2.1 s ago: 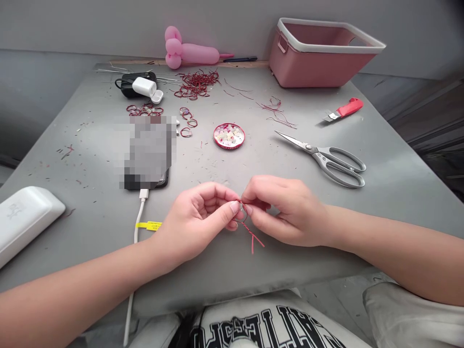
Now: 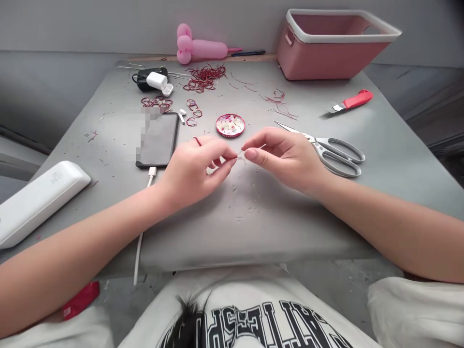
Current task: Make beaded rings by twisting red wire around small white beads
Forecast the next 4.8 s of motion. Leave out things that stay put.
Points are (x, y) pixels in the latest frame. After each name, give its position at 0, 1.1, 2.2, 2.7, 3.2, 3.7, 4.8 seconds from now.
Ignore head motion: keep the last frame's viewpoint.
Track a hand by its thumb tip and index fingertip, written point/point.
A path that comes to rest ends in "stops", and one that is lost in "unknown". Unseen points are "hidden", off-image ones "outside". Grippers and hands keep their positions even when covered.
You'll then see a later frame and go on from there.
red wire ring with twisted tail: (239, 158) (233, 173) (236, 177) (233, 169) (235, 185) (236, 184) (236, 179)
left hand: (230, 161)/(232, 165) (229, 178)/(233, 180) (237, 178)/(235, 182) (232, 166)/(231, 173) (239, 175)/(229, 182) (240, 191)/(228, 187) (235, 175)/(234, 174)
right hand: (242, 156)/(245, 158) (238, 173)/(236, 172) (245, 181)/(242, 188) (242, 165)/(237, 173) (234, 187)/(239, 184) (242, 185)/(245, 188) (233, 187)/(238, 184)

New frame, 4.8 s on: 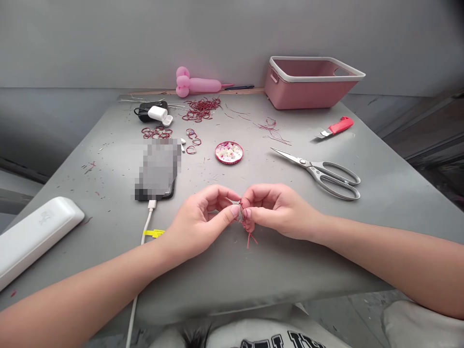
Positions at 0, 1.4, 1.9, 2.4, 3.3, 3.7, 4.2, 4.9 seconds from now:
red wire ring with twisted tail: (243, 211) (246, 224) (244, 243) (249, 232) (243, 205) (245, 211) (243, 212) (245, 223)
left hand: (243, 207)/(241, 204) (244, 216)/(240, 222) (247, 234)/(237, 236) (248, 226)/(242, 235) (246, 209)/(240, 210) (247, 207)/(239, 211) (243, 207)/(240, 211) (236, 217)/(243, 223)
right hand: (241, 220)/(246, 216) (251, 221)/(261, 234) (255, 229)/(266, 237) (254, 223)/(267, 232) (253, 201)/(247, 205) (244, 212)/(247, 220) (252, 208)/(242, 211) (240, 212)/(248, 219)

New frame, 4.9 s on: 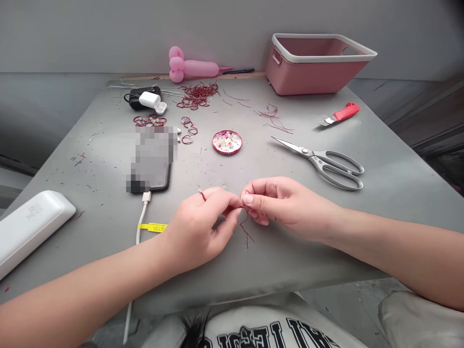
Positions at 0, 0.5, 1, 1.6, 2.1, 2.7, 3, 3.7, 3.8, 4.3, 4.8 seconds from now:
red wire ring with twisted tail: (242, 216) (239, 212) (242, 218) (238, 202) (237, 199) (245, 206) (246, 208) (243, 203) (244, 206) (244, 221) (242, 215)
left hand: (233, 210)/(240, 216) (229, 213)/(229, 228) (231, 215)/(236, 224) (244, 201)/(243, 201) (239, 195)/(238, 191) (241, 209)/(238, 192) (250, 216)/(245, 212) (248, 201)/(235, 200) (250, 201)/(238, 202) (244, 209)/(233, 219) (243, 208)/(243, 212)
right hand: (238, 204)/(245, 211) (249, 209)/(248, 221) (253, 221)/(248, 235) (252, 206)/(262, 222) (262, 212)/(239, 214) (248, 210)/(251, 208) (250, 209)/(258, 218) (239, 200)/(245, 206) (238, 202)/(243, 207) (257, 206)/(246, 219) (260, 183)/(252, 194)

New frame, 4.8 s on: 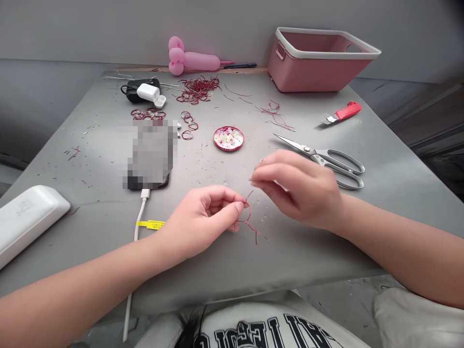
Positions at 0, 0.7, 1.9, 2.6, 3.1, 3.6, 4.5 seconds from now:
red wire ring with twisted tail: (244, 213) (242, 205) (244, 205) (250, 198) (247, 193) (242, 186) (244, 199)
left hand: (245, 205)/(246, 210) (239, 210)/(244, 206) (251, 219)/(243, 208) (259, 208)/(243, 197) (251, 191)/(244, 193) (241, 179)/(235, 187) (244, 190)/(243, 200)
right hand: (264, 180)/(256, 191) (256, 202)/(253, 214) (261, 214)/(251, 217) (252, 204)/(250, 198) (246, 194)/(251, 191) (244, 182)/(243, 190) (257, 189)/(253, 196)

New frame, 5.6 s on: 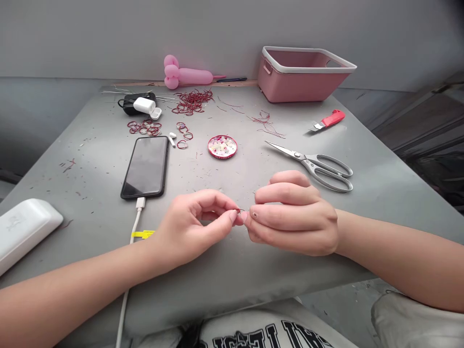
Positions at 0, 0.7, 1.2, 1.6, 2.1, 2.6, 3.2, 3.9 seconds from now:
red wire ring with twisted tail: (240, 212) (237, 204) (236, 209) (237, 205) (239, 207) (238, 204) (238, 207) (237, 229)
left hand: (236, 215)/(240, 217) (234, 206)/(234, 208) (239, 210)/(233, 206) (239, 209)/(234, 204) (242, 210)/(235, 207) (244, 208)/(230, 203) (240, 206)/(232, 204) (237, 219)/(227, 225)
right hand: (246, 218)/(260, 233) (237, 213)/(242, 207) (239, 209)/(237, 210) (239, 207)/(237, 209) (242, 208)/(247, 213) (242, 203)/(239, 211) (239, 208)/(240, 215) (250, 213)/(249, 224)

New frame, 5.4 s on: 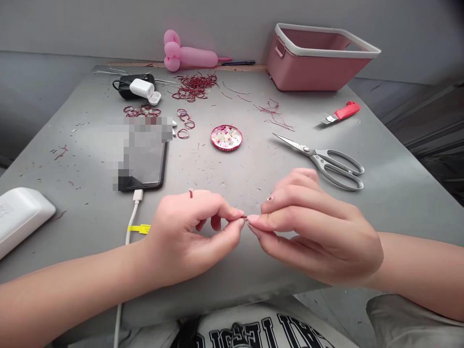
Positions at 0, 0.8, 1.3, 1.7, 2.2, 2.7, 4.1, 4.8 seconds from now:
red wire ring with twisted tail: (245, 219) (243, 199) (243, 206) (241, 209) (243, 206) (245, 209) (246, 232) (244, 203)
left hand: (236, 219)/(235, 230) (240, 204)/(240, 198) (243, 205)/(237, 206) (247, 218)/(235, 207) (241, 213)/(243, 209) (242, 207)/(244, 202) (256, 233)/(248, 236) (242, 208)/(242, 211)
right hand: (258, 220)/(258, 237) (250, 191)/(245, 197) (248, 212)/(240, 203) (242, 209)/(247, 211) (247, 204)/(251, 212) (244, 205)/(249, 218) (257, 219)/(255, 231) (249, 203)/(246, 205)

